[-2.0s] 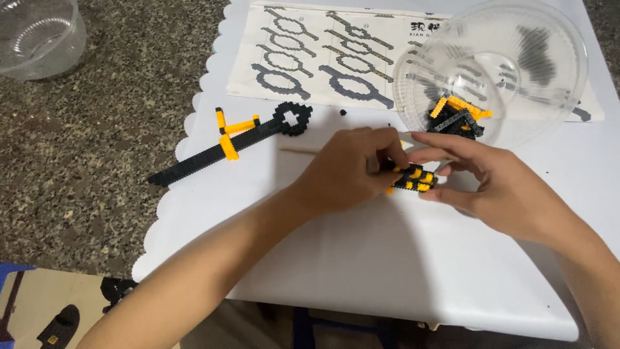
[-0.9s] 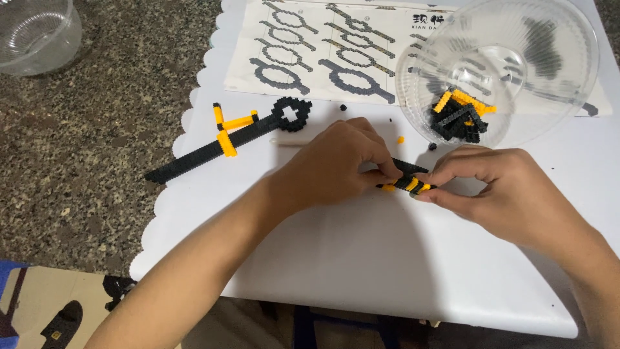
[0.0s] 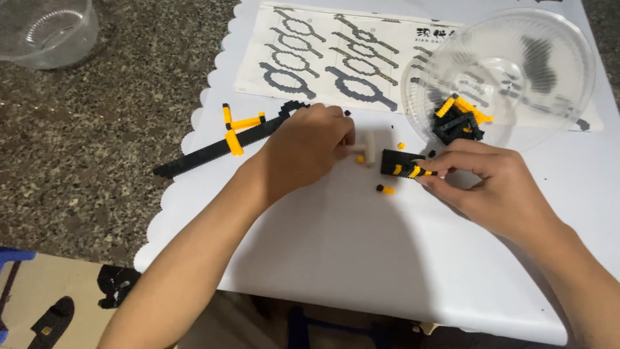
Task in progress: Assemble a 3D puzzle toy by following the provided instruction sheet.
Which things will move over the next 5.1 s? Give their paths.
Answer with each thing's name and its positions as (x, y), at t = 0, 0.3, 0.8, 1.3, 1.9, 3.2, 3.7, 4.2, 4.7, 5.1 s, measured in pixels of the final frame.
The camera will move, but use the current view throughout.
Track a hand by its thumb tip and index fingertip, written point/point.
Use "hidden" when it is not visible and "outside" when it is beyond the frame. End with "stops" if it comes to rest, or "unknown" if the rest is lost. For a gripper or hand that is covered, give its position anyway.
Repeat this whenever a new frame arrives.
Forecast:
black and yellow striped brick assembly: (405, 166) (411, 169) (421, 168) (431, 174) (418, 171) (424, 177) (433, 178) (421, 170) (413, 152) (409, 149)
small white plastic mallet: (350, 148) (390, 158) (409, 148) (431, 156) (428, 169) (415, 167) (439, 163) (373, 133) (330, 138) (330, 138)
short yellow brick: (388, 191) (388, 191) (388, 191) (388, 191) (388, 191) (388, 191) (388, 191) (388, 191) (390, 190) (426, 166)
left hand: (345, 145)/(340, 149) (382, 158)/(375, 162) (393, 162)/(393, 153) (403, 175)/(406, 165) (381, 194)/(425, 154) (401, 176)/(389, 163) (414, 178)/(427, 147) (364, 132)/(353, 138) (383, 189)/(386, 185) (412, 163)/(413, 160)
right hand: (424, 181)/(422, 173) (424, 181)/(419, 172) (426, 182)/(421, 175) (425, 184)/(419, 169) (422, 187)/(426, 185) (423, 188)/(413, 174) (425, 187)/(416, 176) (430, 186)/(419, 170) (425, 182)/(426, 150) (427, 170)/(415, 184)

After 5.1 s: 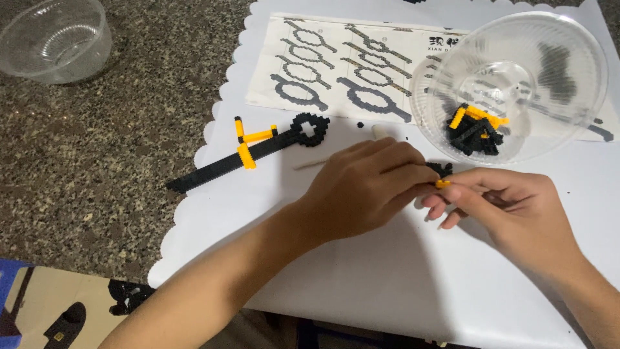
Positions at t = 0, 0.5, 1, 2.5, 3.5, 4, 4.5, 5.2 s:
black and yellow striped brick assembly: (435, 171) (435, 171) (435, 171) (432, 178) (424, 180) (421, 180) (423, 178) (430, 181)
small white plastic mallet: (337, 155) (337, 155) (337, 155) (337, 155) (402, 172) (413, 162) (362, 143) (326, 150)
short yellow brick: (443, 183) (428, 196) (415, 207) stops
left hand: (429, 181)/(431, 179) (414, 177)/(416, 190) (377, 176)/(380, 157) (405, 183)/(416, 178) (387, 174)/(404, 171) (394, 169)/(415, 155) (352, 147)/(361, 138) (405, 181)/(418, 169)
right hand: (444, 186)/(431, 200) (440, 208)/(434, 227) (429, 212)/(406, 202) (433, 190)/(428, 170) (417, 190)/(415, 151) (417, 192)/(411, 162) (418, 193)/(415, 158) (419, 193)/(430, 139)

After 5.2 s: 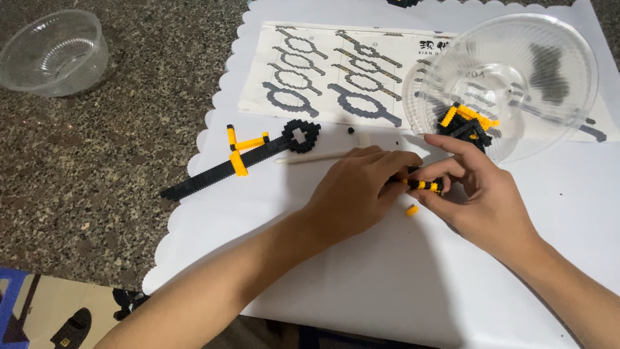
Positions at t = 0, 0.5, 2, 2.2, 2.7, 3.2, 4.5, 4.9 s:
small white plastic mallet: (325, 156) (325, 156) (325, 156) (325, 156) (325, 156) (325, 156) (325, 156) (356, 147)
left hand: (400, 182)/(413, 170) (402, 182)/(409, 170) (387, 181)/(384, 180) (404, 176)/(414, 169) (402, 184)/(410, 180) (405, 182)/(407, 179) (400, 181)/(406, 183) (367, 151)/(377, 133)
right hand: (415, 193)/(424, 140) (415, 192)/(421, 144) (411, 197)/(410, 156) (408, 196)/(414, 149) (410, 193)/(428, 143) (409, 192)/(428, 143) (410, 191)/(422, 151) (416, 190)/(423, 151)

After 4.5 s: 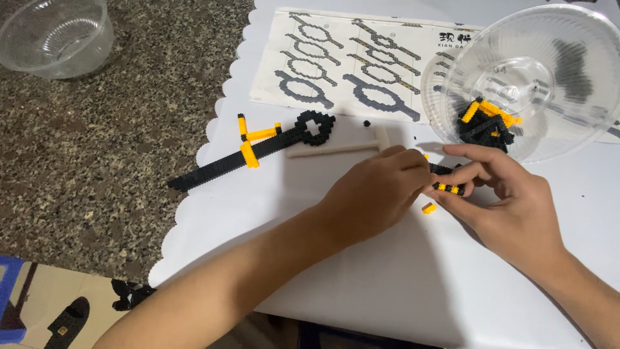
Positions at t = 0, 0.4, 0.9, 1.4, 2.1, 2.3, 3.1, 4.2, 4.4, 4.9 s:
black and yellow striped brick assembly: (443, 181) (438, 178) (454, 180) (461, 184) (463, 184) (471, 186) (457, 173) (453, 169) stops
small white plastic mallet: (341, 148) (376, 145) (420, 152) (424, 166) (445, 155) (457, 156) (403, 131) (322, 152) stops
left hand: (421, 182)/(426, 185) (387, 149)/(397, 131) (410, 157)/(411, 163) (415, 174)/(419, 175) (431, 163)/(423, 168) (443, 164)/(432, 169) (397, 128)/(385, 129) (417, 180)/(429, 155) (415, 176)/(434, 150) (417, 176)/(437, 147)
right hand: (431, 193)/(446, 151) (438, 192)/(446, 151) (441, 192)/(446, 150) (439, 194)/(438, 157) (439, 194)/(445, 157) (441, 193)/(450, 158) (452, 194)/(454, 145) (481, 170)/(482, 134) (482, 168)/(476, 134) (486, 163)/(477, 131)

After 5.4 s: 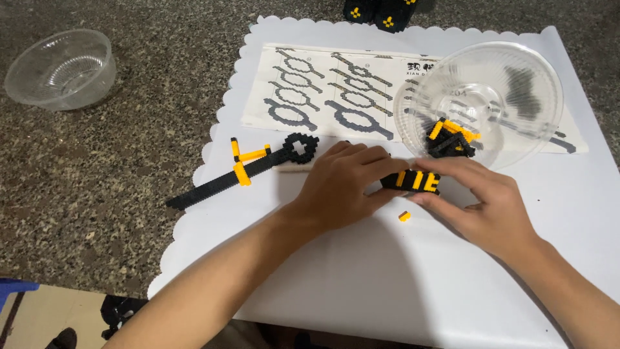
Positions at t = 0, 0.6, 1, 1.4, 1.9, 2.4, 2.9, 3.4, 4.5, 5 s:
short yellow brick: (404, 216) (404, 216) (404, 216) (410, 207) (418, 194) (426, 182) hidden hidden (444, 193) (444, 193)
left hand: (398, 185)/(408, 163) (381, 178)/(391, 163) (405, 236)/(416, 200) (395, 178)/(401, 178) (414, 181)/(422, 177) (413, 187)/(429, 164) (382, 166)/(395, 154) (378, 163)/(389, 152) (392, 183)/(397, 178) (391, 199)/(393, 197)
right hand: (415, 200)/(418, 163) (423, 189)/(425, 165) (419, 194)/(416, 179) (412, 204)/(409, 176) (425, 185)/(423, 186) (433, 185)/(435, 160) (461, 182)/(445, 177) (436, 194)/(418, 177) (408, 211)/(405, 186) (413, 206)/(412, 182)

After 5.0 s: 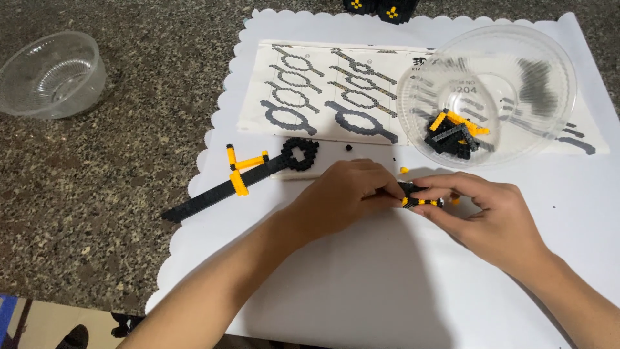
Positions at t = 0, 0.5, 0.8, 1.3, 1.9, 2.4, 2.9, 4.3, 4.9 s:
small white plastic mallet: (312, 175) (312, 175) (312, 175) (312, 175) (312, 175) (347, 172) (394, 183) (413, 192) (373, 177)
left hand: (396, 202)/(398, 200) (393, 201)/(395, 201) (393, 201)/(399, 199) (394, 199)/(396, 202) (379, 196)/(390, 205) (361, 176)/(361, 186) (388, 182)/(388, 183) (401, 195)/(409, 184) (373, 173)/(368, 170)
right hand: (420, 209)/(418, 184) (420, 209)/(417, 186) (420, 209)/(417, 186) (419, 208)/(417, 185) (420, 208)/(418, 185) (421, 206)/(417, 181) (419, 202)/(416, 168) (419, 201)/(416, 181) (424, 206)/(420, 184)

